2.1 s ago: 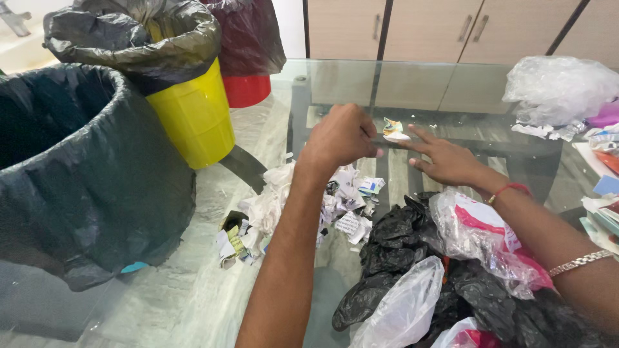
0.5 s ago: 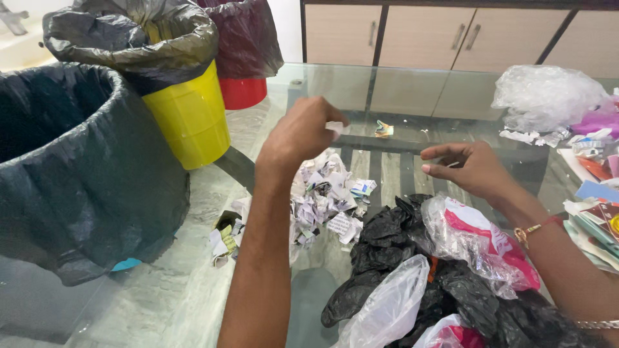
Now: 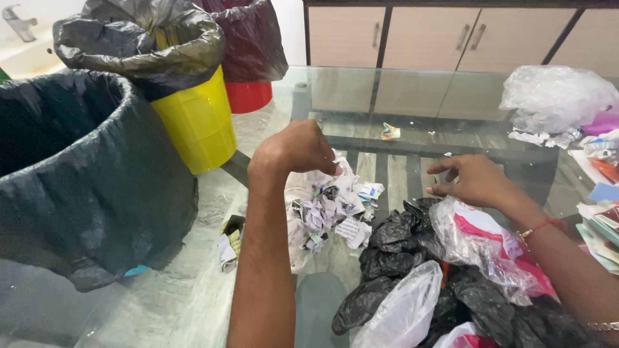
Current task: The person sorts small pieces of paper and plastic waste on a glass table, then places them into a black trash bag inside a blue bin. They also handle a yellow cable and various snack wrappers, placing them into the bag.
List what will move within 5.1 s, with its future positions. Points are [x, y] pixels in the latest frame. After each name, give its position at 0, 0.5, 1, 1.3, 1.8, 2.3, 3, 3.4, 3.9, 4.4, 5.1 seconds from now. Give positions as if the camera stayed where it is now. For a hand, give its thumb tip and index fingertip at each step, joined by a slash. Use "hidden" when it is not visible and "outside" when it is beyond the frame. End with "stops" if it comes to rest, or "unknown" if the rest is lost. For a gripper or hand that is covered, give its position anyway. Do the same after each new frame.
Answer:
orange and green paper scrap: [390, 131] [390, 131] [408, 141] [452, 140] [457, 158] [457, 141] [367, 137] [337, 156] hidden hidden [338, 141]
left hand: [335, 174]/[323, 162] [352, 136]/[346, 116] [361, 141]/[354, 119] [370, 146]/[364, 123] [381, 156]/[374, 133] [438, 166]/[432, 117] [365, 150]/[371, 138] [325, 173]/[340, 150] [428, 164]/[429, 145] [344, 150]/[340, 143] [396, 221]/[402, 197]
right hand: [433, 192]/[435, 172] [398, 164]/[393, 106] [405, 158]/[396, 145] [445, 146]/[443, 134] [454, 165]/[444, 158] [456, 139]/[460, 128] [435, 151]/[434, 144] [432, 156]/[430, 148] [437, 148]/[436, 139] [450, 144]/[449, 137] [476, 245]/[455, 201]

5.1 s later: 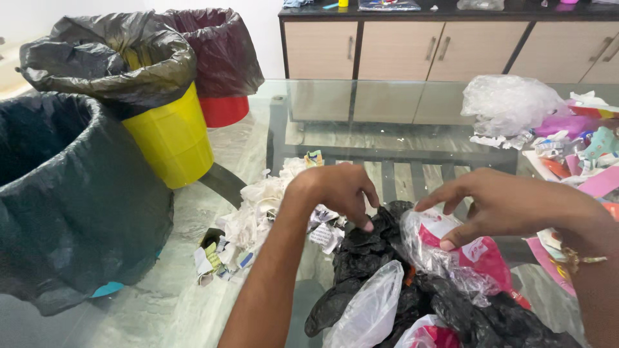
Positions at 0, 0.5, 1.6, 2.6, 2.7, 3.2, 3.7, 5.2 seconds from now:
blue bin with black liner: [73, 198] [73, 198] [73, 198] outside outside [308, 32] [436, 86] [419, 141]
left hand: [368, 230]/[373, 206] [384, 214]/[385, 192] [147, 132]/[119, 97] outside outside [285, 137]/[315, 128] [378, 145]/[387, 141] [363, 153]/[350, 121]
right hand: [440, 249]/[421, 208] [446, 201]/[432, 175] [415, 157]/[429, 161] [449, 138]/[458, 138] [457, 135]/[465, 135] [566, 53]/[514, 65] [524, 98]/[547, 88] [478, 160]/[499, 125]

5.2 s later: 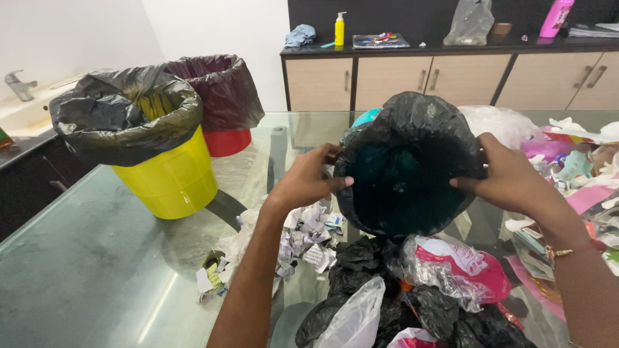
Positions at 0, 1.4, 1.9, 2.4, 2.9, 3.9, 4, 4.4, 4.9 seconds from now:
blue bin with black liner: [408, 166] [398, 148] [398, 152] [422, 158] [418, 157] [415, 166] [415, 168] [416, 164] [406, 159]
pink and clear plastic wrapper: [453, 269] [494, 224] [461, 163] [406, 156] [389, 161] [392, 172] stops
crumpled black plastic bag: [455, 319] [455, 319] [455, 319] [455, 319] [455, 319] [477, 322] [469, 311] [437, 285] [490, 194]
left hand: [351, 183]/[339, 154] [341, 165]/[332, 159] [349, 168]/[342, 157] [355, 171]/[348, 157] [352, 172]/[349, 160] [346, 185]/[346, 171] stops
right hand: [455, 185]/[472, 154] [476, 208]/[479, 197] [484, 147]/[490, 121] [418, 180]/[415, 172] [411, 210]/[412, 190] [469, 274]/[438, 264] [482, 263]/[453, 252] [479, 224]/[458, 225] [538, 147]/[532, 142]

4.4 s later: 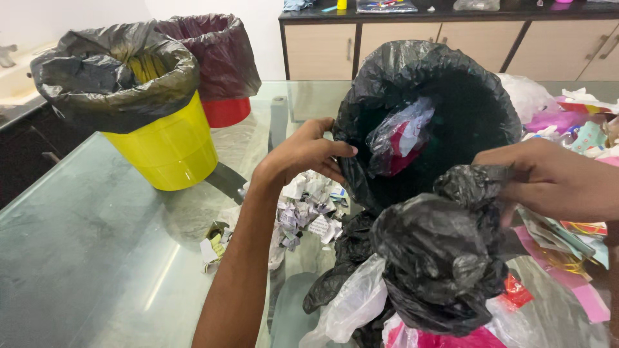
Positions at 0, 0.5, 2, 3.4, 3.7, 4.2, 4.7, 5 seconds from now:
blue bin with black liner: [427, 128] [417, 122] [444, 113] [452, 126] [444, 117] [448, 117] [434, 120] [427, 116]
crumpled black plastic bag: [443, 251] [500, 162] [427, 144] [400, 129] [392, 121] [426, 118] stops
left hand: [352, 150]/[352, 140] [354, 149]/[355, 138] [374, 144]/[370, 129] [370, 150]/[369, 140] [369, 140]/[366, 131] [368, 140]/[362, 135] [356, 143]/[352, 132] [356, 141]/[347, 133]
right hand: [488, 191]/[466, 192] [554, 113]/[548, 108] [463, 212]/[453, 146] [398, 173]/[398, 164] [395, 168]/[392, 158] [453, 192]/[462, 185] [396, 288]/[360, 240] [386, 277]/[382, 271]

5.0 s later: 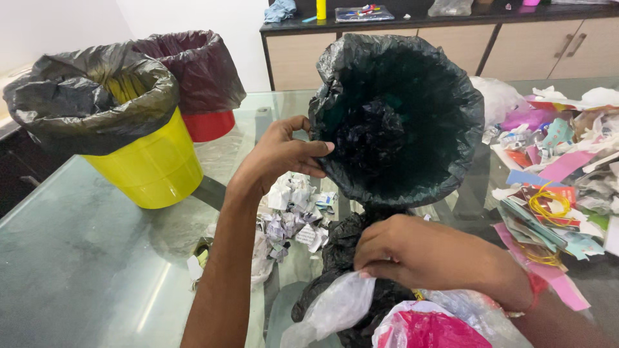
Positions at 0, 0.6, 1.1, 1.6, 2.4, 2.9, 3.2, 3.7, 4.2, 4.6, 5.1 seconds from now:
blue bin with black liner: [397, 120] [402, 123] [440, 134] [467, 146] [438, 136] [421, 137] [420, 134] [425, 134] [424, 132] [419, 132] [428, 139]
translucent white plastic bag: [334, 307] [408, 148] [416, 127] [408, 151] [384, 154] stops
pink and white tissue wrapper: [430, 327] [430, 327] [430, 327] [430, 327] [430, 327] [430, 327] [428, 315] [409, 283] [430, 230] [453, 148] [427, 140]
crumpled black plastic bag: [363, 304] [363, 304] [363, 304] [363, 304] [363, 304] [363, 304] [363, 304] [338, 251] [345, 270] [371, 280] [371, 280]
left hand: [331, 147]/[323, 140] [335, 149]/[328, 142] [371, 164]/[359, 158] [385, 170]/[374, 164] [361, 157]/[346, 156] [351, 155]/[335, 153] [353, 153]/[338, 153] [354, 155]/[337, 154] [352, 154]/[335, 154] [352, 153]/[337, 155] [359, 157]/[342, 159]
right hand: [366, 279]/[363, 273] [456, 150]/[452, 133] [436, 145]/[437, 131] [417, 190]/[421, 184] [420, 240]/[428, 222] [436, 320]/[395, 267] [414, 290]/[401, 272] [423, 248]/[437, 237] [433, 198]/[403, 198] [453, 143]/[472, 120] [433, 159]/[444, 107]

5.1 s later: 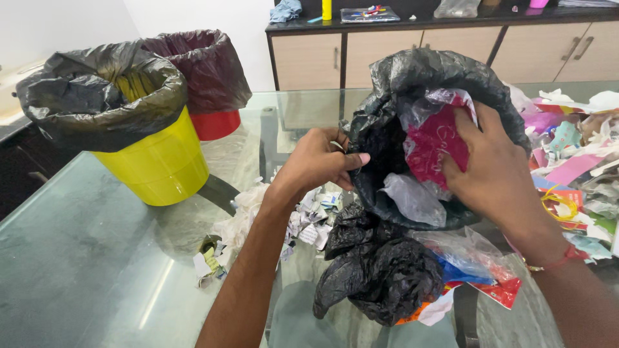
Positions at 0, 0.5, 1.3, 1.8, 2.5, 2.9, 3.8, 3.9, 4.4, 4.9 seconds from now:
blue bin with black liner: [437, 139] [445, 145] [439, 139] [445, 144] [455, 149] [449, 127] [422, 124] [432, 130] [431, 127] [425, 123]
translucent white plastic bag: [414, 200] [414, 200] [452, 153] [427, 125] [436, 129] [405, 109] [393, 124] [391, 125] [381, 134] [375, 133]
pink and white tissue wrapper: [437, 140] [416, 137] [421, 126] [421, 126] [424, 146] [427, 109] [398, 134] [406, 131] stops
left hand: [367, 157]/[350, 159] [372, 160]/[352, 158] [370, 155]/[351, 158] [372, 160]/[355, 161] [376, 167]/[363, 162] [371, 153]/[363, 151] [360, 153]/[359, 145] [360, 154]/[356, 147] [358, 148]/[353, 143] [353, 143]/[348, 141]
right hand: [442, 160]/[454, 107] [417, 184]/[399, 170] [482, 127]/[491, 119] [447, 145]/[441, 132] [429, 156]/[442, 131] [397, 170]/[396, 118] [392, 170]/[383, 164] [395, 170]/[393, 167] [410, 147]/[401, 134] [478, 132]/[516, 112]

